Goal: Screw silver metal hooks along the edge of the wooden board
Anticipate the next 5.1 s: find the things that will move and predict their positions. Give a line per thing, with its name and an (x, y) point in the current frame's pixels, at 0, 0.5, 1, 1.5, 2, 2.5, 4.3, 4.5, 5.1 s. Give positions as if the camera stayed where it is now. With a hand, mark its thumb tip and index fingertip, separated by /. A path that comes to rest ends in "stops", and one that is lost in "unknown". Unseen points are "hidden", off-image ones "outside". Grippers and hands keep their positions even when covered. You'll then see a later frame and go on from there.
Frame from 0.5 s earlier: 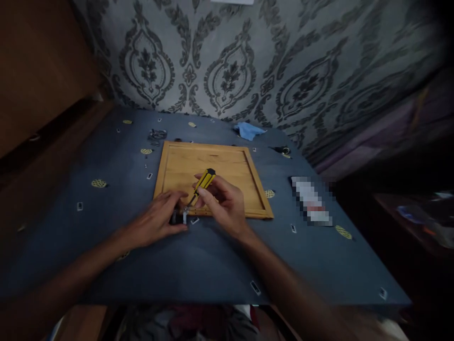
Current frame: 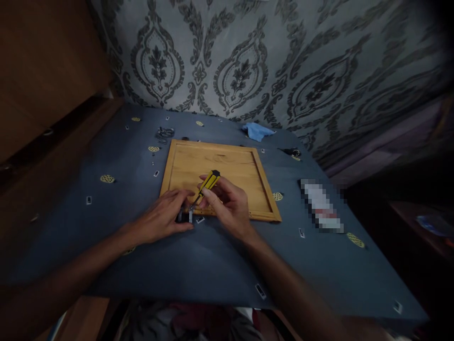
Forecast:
right hand: (202, 189)/(196, 179) (193, 195)/(202, 190) (191, 197)/(198, 194) (191, 197)/(201, 193) (193, 195)/(205, 193) (198, 192)/(191, 184) (200, 196)/(205, 193) (200, 193)/(206, 192) (196, 192)/(204, 195)

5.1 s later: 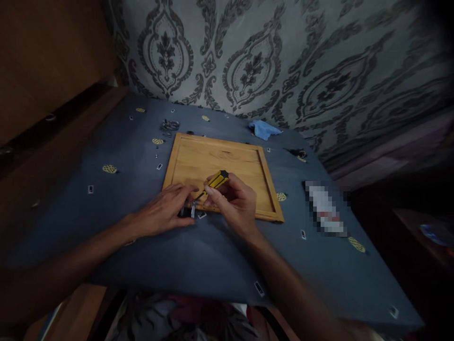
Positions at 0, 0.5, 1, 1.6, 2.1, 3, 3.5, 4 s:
right hand: (202, 187)/(209, 190) (196, 194)/(206, 190) (199, 195)/(205, 199) (201, 190)/(202, 183) (196, 193)/(201, 186) (204, 185)/(210, 188) (201, 187)/(209, 193) (197, 194)/(203, 197)

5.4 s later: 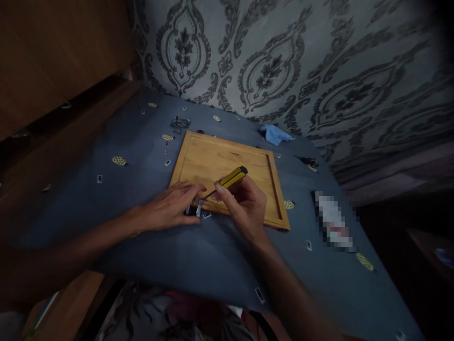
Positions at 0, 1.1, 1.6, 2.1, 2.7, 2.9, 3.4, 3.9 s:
yellow and black screwdriver: (228, 182) (221, 186) (221, 187) (222, 187) (225, 186) (224, 186) (222, 187) (220, 188)
right hand: (214, 185)/(220, 189) (206, 190)/(214, 194) (205, 193)/(212, 193) (208, 191)/(213, 192) (211, 188)/(219, 192) (209, 189)/(217, 190) (206, 192)/(212, 191) (207, 192)/(214, 198)

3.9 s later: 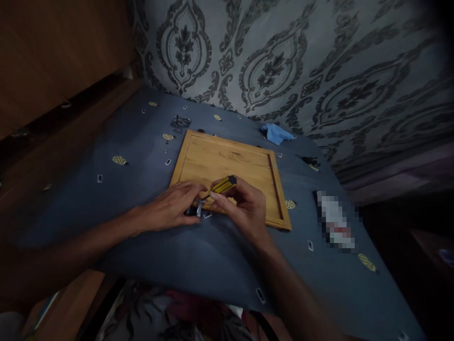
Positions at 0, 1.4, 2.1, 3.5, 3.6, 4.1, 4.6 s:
right hand: (207, 192)/(215, 198) (215, 188)/(212, 177) (211, 190)/(213, 184) (208, 195)/(215, 192) (207, 196)/(212, 192) (209, 193)/(214, 199) (210, 192)/(209, 185)

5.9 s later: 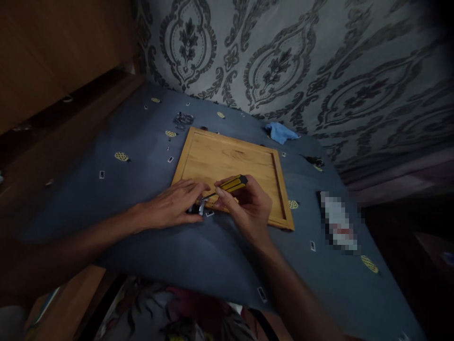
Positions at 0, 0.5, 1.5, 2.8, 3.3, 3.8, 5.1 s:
yellow and black screwdriver: (228, 187) (222, 194) (227, 187) (228, 187) (225, 184) (225, 183) (224, 175)
left hand: (202, 218)/(208, 198) (204, 218)/(208, 200) (203, 218)/(208, 198) (203, 218)/(211, 196) (204, 218)/(207, 200) (204, 220)/(207, 199) (233, 177)/(236, 167)
right hand: (215, 188)/(221, 188) (208, 198)/(213, 193) (209, 192)/(219, 191) (211, 189)/(221, 191) (214, 188)/(212, 190) (211, 186)/(218, 196) (211, 209)/(201, 203)

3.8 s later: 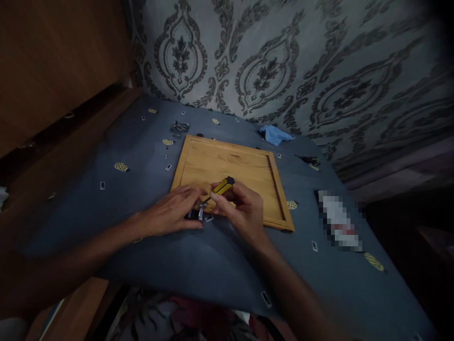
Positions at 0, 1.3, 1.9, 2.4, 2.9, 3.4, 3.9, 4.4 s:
yellow and black screwdriver: (221, 189) (218, 180) (227, 199) (231, 200) (231, 179) (224, 182) (224, 183) (220, 182)
left hand: (204, 226)/(205, 204) (227, 182)/(229, 173) (257, 159)/(222, 182) (270, 163)/(222, 185) (261, 165)/(230, 170) (249, 166)/(222, 174) (246, 167)/(222, 176) (238, 183)/(225, 183)
right hand: (207, 192)/(215, 201) (210, 214)/(200, 208) stops

